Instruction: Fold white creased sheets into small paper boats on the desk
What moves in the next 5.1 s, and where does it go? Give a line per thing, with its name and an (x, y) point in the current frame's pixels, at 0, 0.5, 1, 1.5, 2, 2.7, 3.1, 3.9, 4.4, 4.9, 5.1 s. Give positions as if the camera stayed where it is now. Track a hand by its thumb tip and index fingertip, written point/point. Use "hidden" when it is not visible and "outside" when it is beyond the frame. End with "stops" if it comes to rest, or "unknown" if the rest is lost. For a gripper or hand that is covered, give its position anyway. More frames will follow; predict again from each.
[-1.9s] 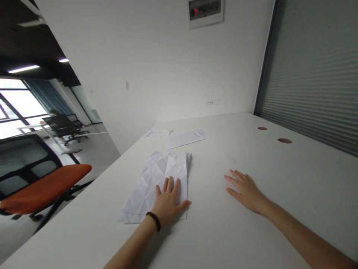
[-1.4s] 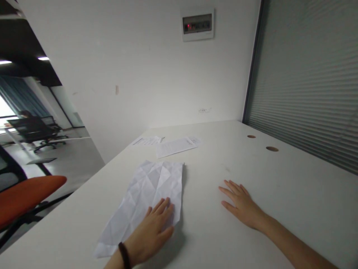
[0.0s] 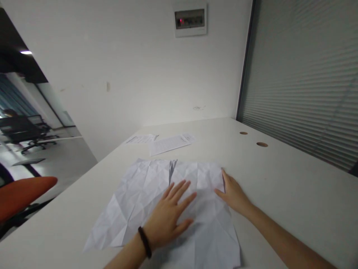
white creased paper sheet: (200, 208) (195, 209) (199, 213) (205, 217) (195, 218) (196, 213) (196, 215) (195, 215) (203, 196) (196, 205) (196, 207)
left hand: (192, 223)/(198, 198) (176, 209)/(175, 185) (161, 199)/(170, 203) (186, 242)/(194, 214) (182, 223)/(183, 194) (186, 238)/(191, 210) (176, 211)/(180, 210) (181, 221)/(184, 194) (190, 219)/(190, 205) (183, 230)/(186, 201) (187, 233)/(193, 213)
right hand: (216, 189)/(218, 172) (212, 181)/(219, 162) (222, 184)/(214, 184) (213, 199)/(210, 178) (205, 221)/(196, 199) (207, 238)/(198, 199) (213, 220)/(205, 208) (204, 213)/(198, 187) (196, 201)/(195, 194) (207, 215)/(193, 210) (209, 218)/(194, 207)

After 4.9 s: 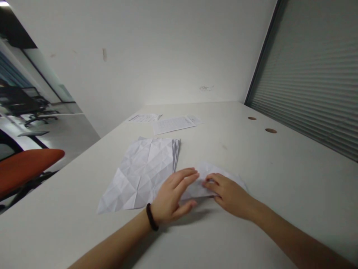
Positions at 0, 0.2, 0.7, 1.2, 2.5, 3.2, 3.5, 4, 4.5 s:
white creased paper sheet: (206, 182) (205, 183) (204, 179) (205, 178) (206, 187) (205, 192) (204, 196) (207, 197) (206, 195)
left hand: (196, 202)/(200, 177) (197, 205)/(203, 188) (185, 184)/(196, 179) (191, 192)/(198, 185) (207, 206)/(198, 169) (190, 197)/(203, 183) (192, 189)/(201, 182) (198, 207)/(210, 192) (200, 210)/(209, 195)
right hand: (218, 191)/(203, 186) (219, 193)/(204, 183) (220, 175)/(213, 166) (218, 175)/(212, 169) (207, 191)/(204, 180) (222, 182)/(210, 180) (215, 192)/(204, 187) (222, 199)/(201, 188) (215, 201)/(216, 200)

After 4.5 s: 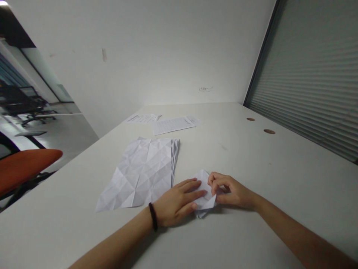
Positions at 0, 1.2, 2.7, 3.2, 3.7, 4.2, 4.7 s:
white creased paper sheet: (205, 194) (194, 171) (204, 193) (205, 193) (204, 191) stops
left hand: (199, 209)/(207, 194) (188, 175)/(190, 183) (198, 206)/(207, 189) (197, 205)/(205, 199) (199, 215)/(206, 206) (196, 213)/(204, 200) (196, 218)/(209, 212)
right hand: (213, 200)/(215, 199) (206, 183)/(209, 161) (211, 205)/(200, 189) (220, 200)/(204, 195) (205, 195)/(205, 190) (215, 192)/(212, 193) (218, 195)/(214, 198)

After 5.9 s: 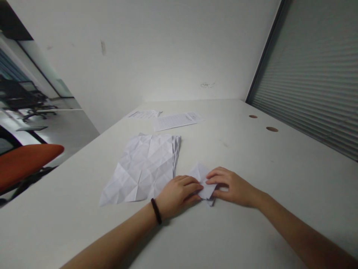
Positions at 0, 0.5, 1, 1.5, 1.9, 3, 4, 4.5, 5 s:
white creased paper sheet: (205, 185) (204, 192) (205, 191) (212, 197) (213, 197) (206, 190) (209, 181) (201, 174) (201, 177)
left hand: (201, 198)/(204, 191) (191, 187)/(199, 177) (192, 188)/(201, 178) (201, 193)/(211, 189) (204, 195)/(213, 192) (196, 202)/(200, 180) (195, 189)/(196, 165) (177, 188)/(194, 167) (177, 186)/(194, 170)
right hand: (212, 194)/(206, 185) (210, 183)/(203, 180) (207, 188)/(201, 176) (213, 175)/(209, 175) (213, 175)/(210, 179) (222, 199)/(205, 179) (217, 176)/(216, 172) (219, 183)/(208, 174) (225, 180)/(223, 175)

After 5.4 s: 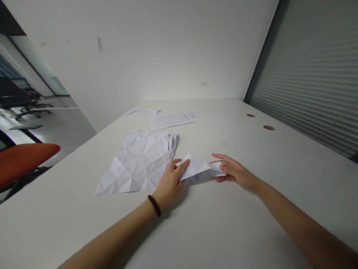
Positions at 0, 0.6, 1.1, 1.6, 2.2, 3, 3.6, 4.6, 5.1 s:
white creased paper sheet: (197, 170) (198, 167) (199, 166) (198, 170) (202, 158) (202, 172) (207, 176) (207, 178) (213, 187)
left hand: (179, 180)/(190, 161) (195, 182)/(189, 159) (195, 181)/(193, 162) (195, 186)/(193, 174) (194, 176)/(184, 154) (196, 176)/(196, 173) (200, 184)/(203, 182) (201, 185)/(205, 181) (195, 175)/(192, 162)
right hand: (220, 165)/(212, 156) (222, 168)/(217, 167) (222, 167)/(218, 166) (220, 167)/(213, 158) (214, 174)/(211, 157) (209, 176)/(210, 164) (215, 174)/(214, 166) (214, 175)/(213, 175) (209, 182)/(204, 173)

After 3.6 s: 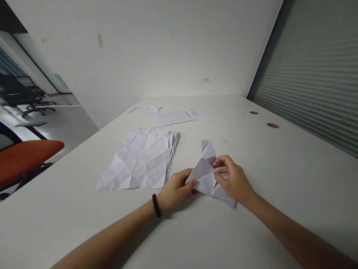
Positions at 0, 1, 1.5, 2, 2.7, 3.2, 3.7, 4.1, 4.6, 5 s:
white creased paper sheet: (207, 174) (207, 175) (212, 185) (216, 180) (208, 169) (199, 156) (196, 158) (198, 161) (198, 162) (196, 158)
left hand: (200, 182)/(203, 179) (200, 183)/(204, 179) (195, 173)/(191, 160) (189, 167)/(184, 163) (178, 159)/(176, 153) (172, 156)/(172, 150) (179, 160)/(176, 157) (180, 162)/(177, 158) (182, 163)/(179, 159) (178, 159)/(175, 156)
right hand: (215, 172)/(215, 164) (213, 173)/(213, 173) (208, 180)/(204, 171) (217, 167)/(207, 173) (224, 168)/(208, 168) (217, 166)/(216, 157) (219, 168)/(215, 163) (220, 168)/(218, 166) (222, 173)/(216, 165) (221, 171)/(219, 163)

